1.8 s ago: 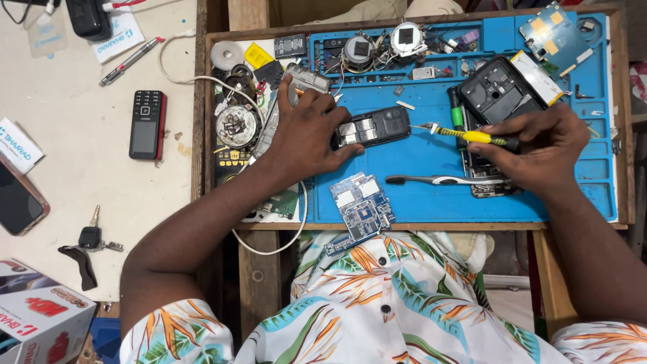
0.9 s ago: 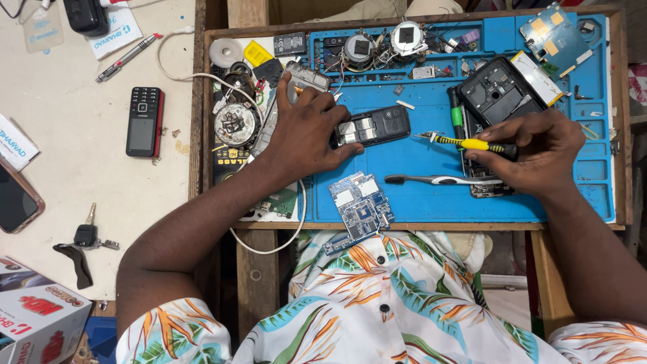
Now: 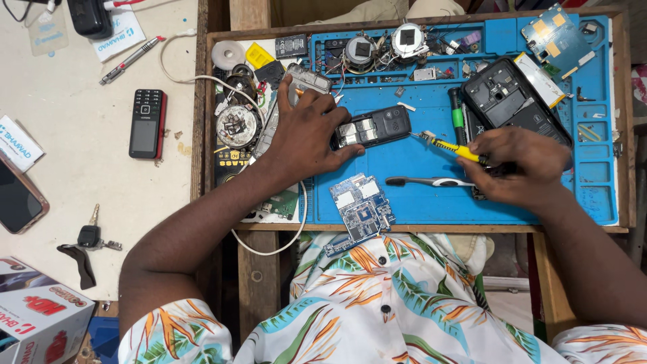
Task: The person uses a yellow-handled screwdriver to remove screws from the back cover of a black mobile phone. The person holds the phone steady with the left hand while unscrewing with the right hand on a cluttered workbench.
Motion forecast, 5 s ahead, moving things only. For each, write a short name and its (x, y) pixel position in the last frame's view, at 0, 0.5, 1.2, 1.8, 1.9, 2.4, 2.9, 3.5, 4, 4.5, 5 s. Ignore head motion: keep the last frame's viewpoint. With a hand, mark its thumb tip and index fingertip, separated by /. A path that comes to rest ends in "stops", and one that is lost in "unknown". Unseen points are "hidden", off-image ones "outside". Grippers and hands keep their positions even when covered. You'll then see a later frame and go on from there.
yellow and black screwdriver: (462, 152) (453, 155) (459, 154) (456, 156) (453, 155) (448, 148) (458, 144) (462, 140) (434, 120) (436, 121) (430, 126)
right hand: (462, 159)/(488, 162) (453, 171)/(454, 162) (459, 175)/(452, 168) (453, 173)/(452, 168) (452, 175)/(451, 171) (452, 162)/(437, 148) (449, 148)/(466, 133) (456, 150)/(501, 128) (429, 134)/(464, 108) (430, 134)/(465, 107) (420, 139)/(453, 116)

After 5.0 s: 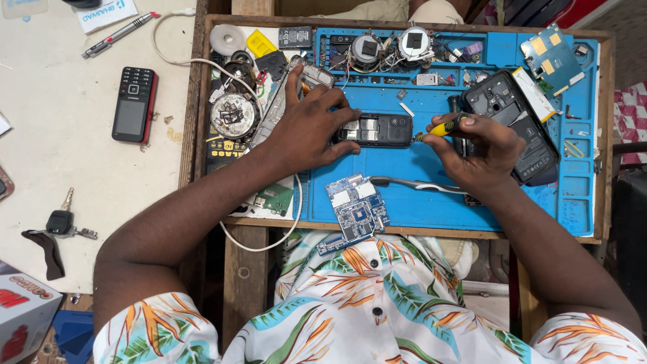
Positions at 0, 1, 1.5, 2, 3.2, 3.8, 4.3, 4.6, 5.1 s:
right hand: (427, 142)/(465, 122) (432, 130)/(468, 111) (433, 127)/(458, 103) (441, 128)/(472, 101) (433, 135)/(461, 118) (427, 138)/(447, 121) (439, 133)/(451, 114) (443, 127)/(461, 104) (432, 129)/(457, 108)

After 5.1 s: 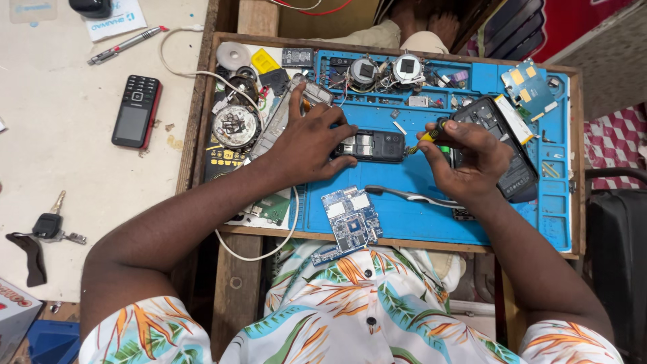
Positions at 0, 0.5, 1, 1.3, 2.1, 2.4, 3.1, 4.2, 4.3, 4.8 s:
right hand: (423, 144)/(446, 126) (419, 146)/(452, 127) (424, 152)/(454, 131) (433, 148)/(451, 129) (424, 152)/(458, 123) (429, 149)/(448, 125) (422, 154)/(453, 126) (429, 146)/(455, 124) (431, 144)/(454, 119) (427, 142)/(453, 112)

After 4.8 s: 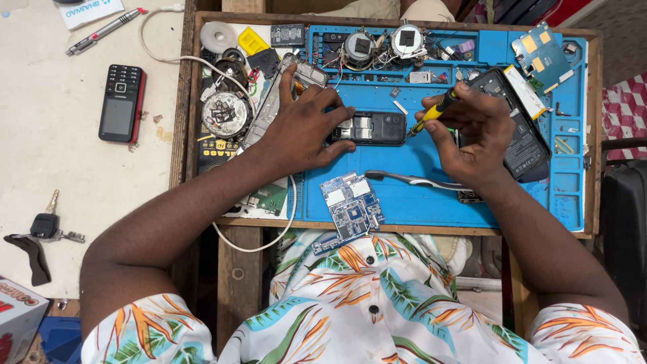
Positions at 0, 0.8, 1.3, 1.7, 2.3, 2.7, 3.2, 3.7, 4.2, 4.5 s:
right hand: (429, 123)/(456, 88) (421, 127)/(453, 90) (423, 129)/(457, 93) (422, 132)/(452, 99) (429, 129)/(449, 95) (426, 132)/(442, 102) (434, 129)/(456, 102) (430, 128)/(452, 98) (427, 134)/(452, 104) (425, 129)/(446, 99)

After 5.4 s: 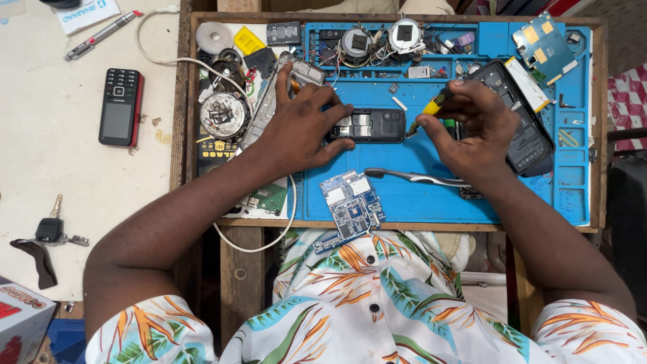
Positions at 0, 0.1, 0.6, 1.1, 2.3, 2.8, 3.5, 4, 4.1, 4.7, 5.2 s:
yellow and black screwdriver: (431, 109) (430, 113) (428, 118) (427, 115) (429, 118) (429, 117) (427, 117) (431, 116) (432, 117) (437, 117) (444, 111)
right hand: (424, 119)/(450, 82) (429, 119)/(449, 84) (427, 131)/(447, 100) (422, 132)/(447, 97) (424, 131)/(448, 103) (425, 129)/(448, 100) (421, 127)/(442, 96) (431, 126)/(453, 97) (432, 126)/(456, 96) (435, 126)/(466, 94) (442, 120)/(476, 92)

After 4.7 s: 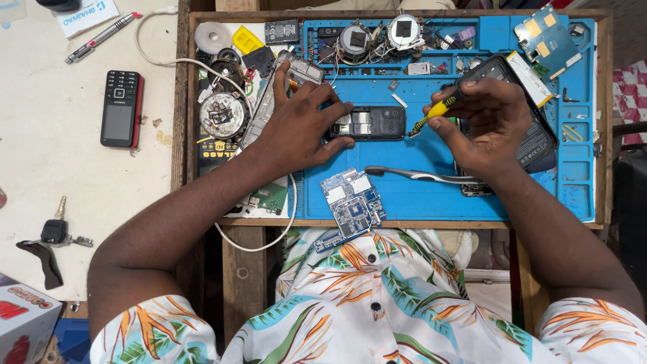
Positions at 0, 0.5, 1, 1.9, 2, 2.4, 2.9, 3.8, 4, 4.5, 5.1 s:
yellow and black screwdriver: (438, 110) (445, 104) (444, 109) (430, 116) (429, 118) (430, 115) (432, 119) (427, 116) (424, 111) (427, 109) (427, 105)
right hand: (436, 120)/(467, 87) (443, 113)/(478, 83) (440, 116)/(472, 86) (425, 130)/(453, 100) (425, 128)/(451, 105) (434, 122)/(454, 101) (429, 128)/(463, 106) (415, 130)/(443, 97) (424, 131)/(442, 95) (410, 133)/(442, 86) (413, 127)/(440, 77)

